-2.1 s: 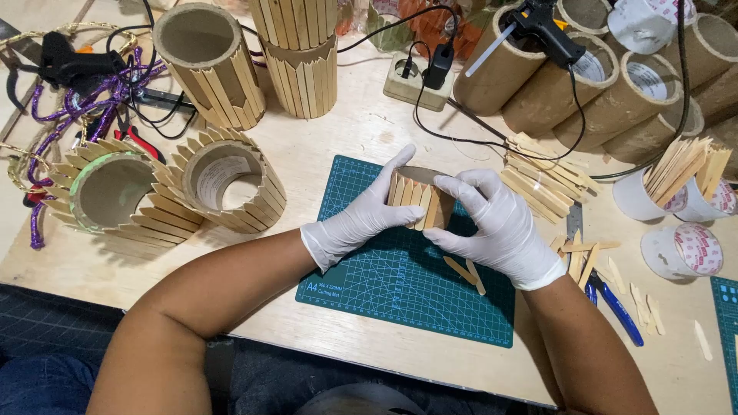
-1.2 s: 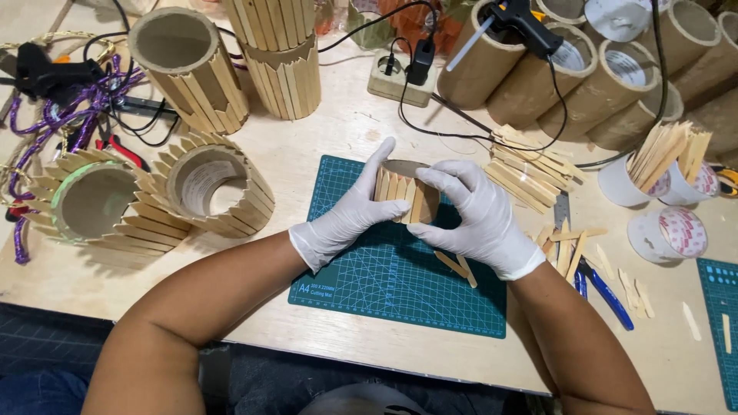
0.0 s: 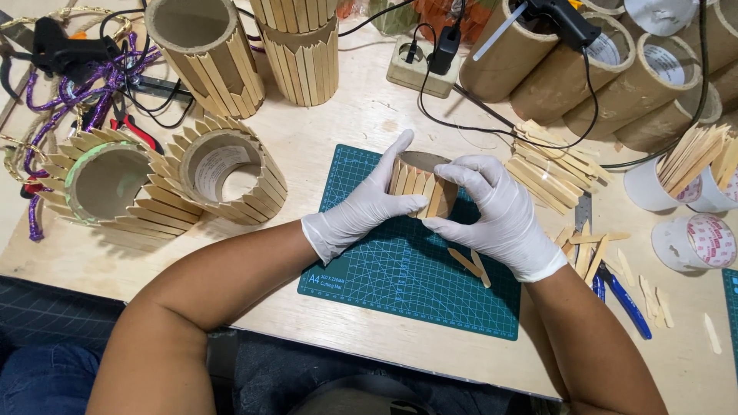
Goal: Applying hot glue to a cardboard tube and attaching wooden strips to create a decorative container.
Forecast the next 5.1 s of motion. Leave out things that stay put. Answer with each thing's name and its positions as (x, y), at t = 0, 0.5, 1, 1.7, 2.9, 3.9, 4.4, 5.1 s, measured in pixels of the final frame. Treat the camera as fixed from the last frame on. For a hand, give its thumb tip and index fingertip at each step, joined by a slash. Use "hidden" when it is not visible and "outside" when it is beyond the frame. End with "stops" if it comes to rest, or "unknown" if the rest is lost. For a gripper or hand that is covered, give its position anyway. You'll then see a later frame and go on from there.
short cardboard tube with wooden strips: (424, 186) (423, 189) (427, 190) (429, 191) (433, 191) (434, 215) stops
black hot glue gun: (562, 14) (562, 14) outside (635, 66) (515, 241) (482, 235) stops
left hand: (427, 209)/(409, 133) (431, 210)/(407, 125) (422, 202)/(408, 127) (426, 205)/(413, 129) (441, 211)/(418, 129) (451, 235)/(426, 160) stops
right hand: (429, 220)/(440, 165) (432, 224)/(442, 162) (545, 17)/outside (585, 126)/(619, 39) (462, 254)/(478, 234) (446, 249)/(486, 188) (445, 252)/(484, 193) (445, 256)/(484, 197)

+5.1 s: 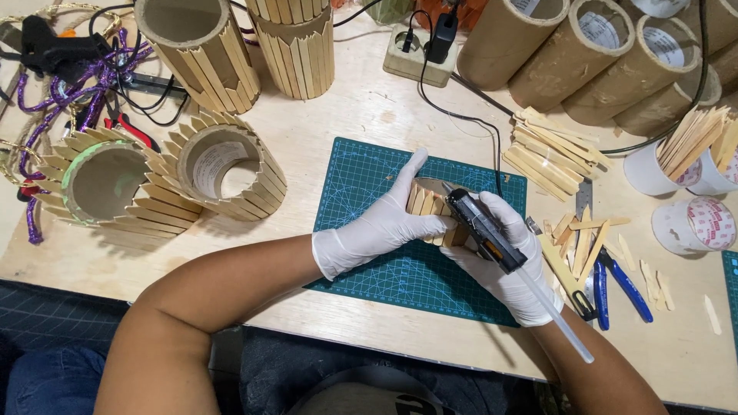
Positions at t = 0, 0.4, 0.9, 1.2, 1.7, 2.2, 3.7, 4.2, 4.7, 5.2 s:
short cardboard tube with wooden strips: (435, 210) (437, 209) (428, 181) stops
left hand: (453, 230)/(426, 154) (448, 235)/(422, 149) (435, 200)/(407, 119) (438, 200)/(409, 116) (439, 207)/(415, 122) stops
right hand: (447, 251)/(485, 191) (437, 249)/(479, 185) (463, 249)/(465, 234) (469, 250)/(471, 243) (460, 249)/(466, 241) stops

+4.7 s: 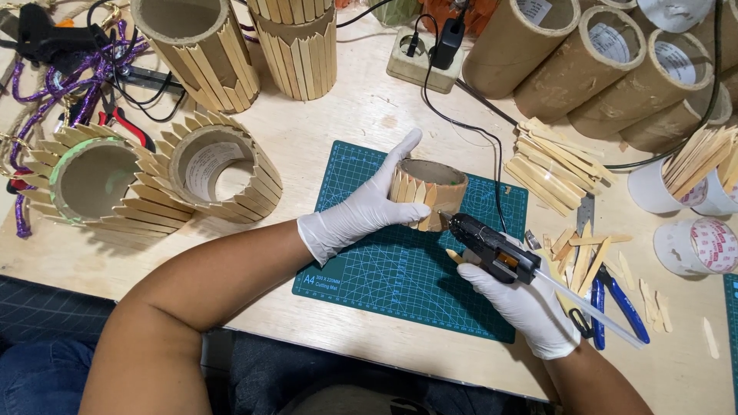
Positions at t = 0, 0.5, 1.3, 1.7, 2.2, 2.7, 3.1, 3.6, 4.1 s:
short cardboard tube with wooden strips: (430, 194) (428, 193) (419, 180) (422, 184) (426, 188) (428, 194) stops
black hot glue gun: (495, 248) (493, 247) (599, 35) outside outside stops
short pointed wooden strip: hidden hidden (489, 255) (489, 255) (480, 246) (488, 210) (476, 200) (471, 197) (451, 206)
left hand: (431, 217)/(416, 132) (433, 218)/(416, 129) (422, 201)/(397, 115) (422, 206)/(400, 119) (433, 206)/(409, 123) (434, 210)/(414, 126) (433, 209)/(418, 127) (432, 207)/(419, 127) (426, 206)/(420, 131)
right hand: (454, 258)/(466, 254) (455, 259)/(467, 253) (573, 62)/(570, 66) (572, 12)/outside (488, 257)/(481, 241) (473, 210)/(486, 162) (461, 216)/(483, 155) (453, 219)/(485, 152) (435, 221)/(454, 171)

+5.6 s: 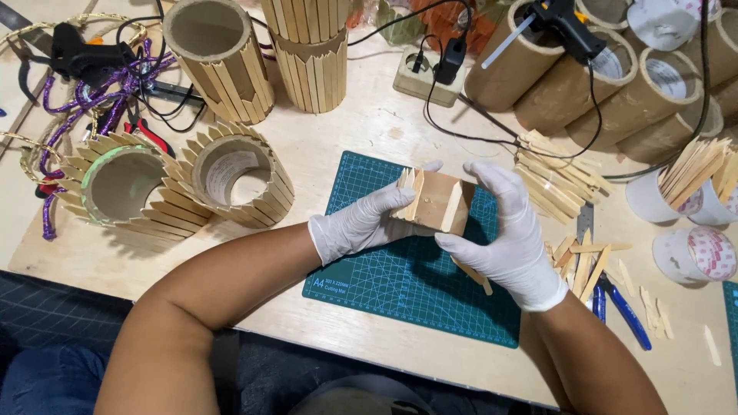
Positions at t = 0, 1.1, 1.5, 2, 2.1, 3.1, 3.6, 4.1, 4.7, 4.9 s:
left hand: (414, 192)/(435, 167) (434, 220)/(425, 149) (438, 224)/(426, 146) stops
right hand: (431, 243)/(476, 164) (433, 241)/(468, 164) (435, 243)/(459, 167) (432, 240)/(451, 176) stops

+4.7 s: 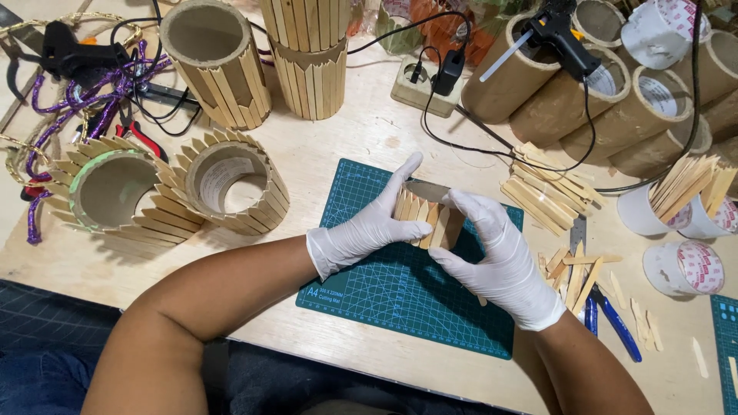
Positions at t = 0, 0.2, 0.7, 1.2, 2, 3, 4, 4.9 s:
black hot glue gun: (564, 40) (564, 40) (564, 40) (564, 40) (564, 40) (564, 40) (564, 40) (591, 28)
left hand: (434, 237)/(421, 156) (434, 236)/(420, 156) (434, 238)/(423, 156) (434, 238)/(421, 156) (435, 238)/(418, 155) (437, 241)/(418, 154) (432, 238)/(406, 150) (426, 223)/(414, 150)
right hand: (430, 252)/(450, 189) (432, 251)/(450, 189) (431, 256)/(449, 192) (432, 253)/(450, 193) (436, 251)/(450, 196) (433, 248)/(448, 191) (429, 244)/(448, 189) (598, 70)/(582, 33)

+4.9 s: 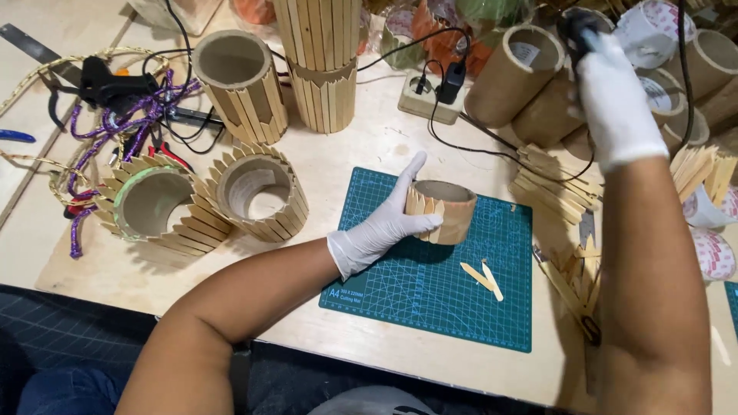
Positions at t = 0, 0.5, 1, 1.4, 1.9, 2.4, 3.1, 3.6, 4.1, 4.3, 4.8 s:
black hot glue gun: (580, 32) (544, 247) (520, 259) (503, 260) stops
right hand: (590, 70)/(572, 38) (501, 263)/(494, 247) (492, 273)/(486, 253) (478, 277)/(473, 259) (471, 279)/(471, 272) (473, 280)/(477, 276) (473, 279)/(477, 272) stops

